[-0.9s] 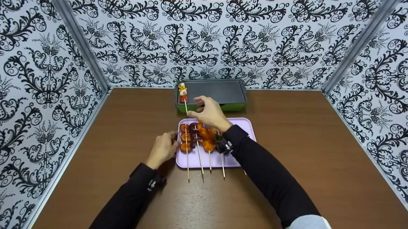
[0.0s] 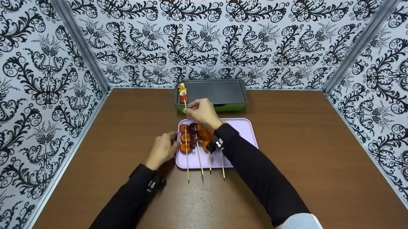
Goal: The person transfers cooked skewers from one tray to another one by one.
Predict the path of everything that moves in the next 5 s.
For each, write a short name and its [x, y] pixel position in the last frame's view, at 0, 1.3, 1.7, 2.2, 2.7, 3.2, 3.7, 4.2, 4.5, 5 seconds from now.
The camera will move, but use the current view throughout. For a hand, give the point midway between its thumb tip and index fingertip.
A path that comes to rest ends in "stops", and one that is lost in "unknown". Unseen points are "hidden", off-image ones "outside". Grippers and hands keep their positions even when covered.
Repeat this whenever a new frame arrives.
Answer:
mixed vegetable skewer: [184, 97] [184, 98] [184, 99] [185, 99] [187, 99] [192, 100] [195, 102] [201, 103] [205, 105] [213, 110]
right hand: [187, 111] [188, 114] [188, 114] [190, 114] [192, 116] [196, 118] [200, 121] [206, 124] [211, 126] [219, 132]

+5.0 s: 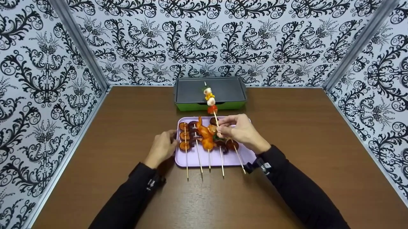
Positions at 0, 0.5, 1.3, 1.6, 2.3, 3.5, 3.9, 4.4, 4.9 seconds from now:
mixed vegetable skewer: [212, 108] [219, 114] [228, 124] [231, 126] [238, 132] [242, 141] stops
right hand: [218, 130] [227, 136] [236, 147] [240, 149] [246, 154] [250, 164] [250, 164] stops

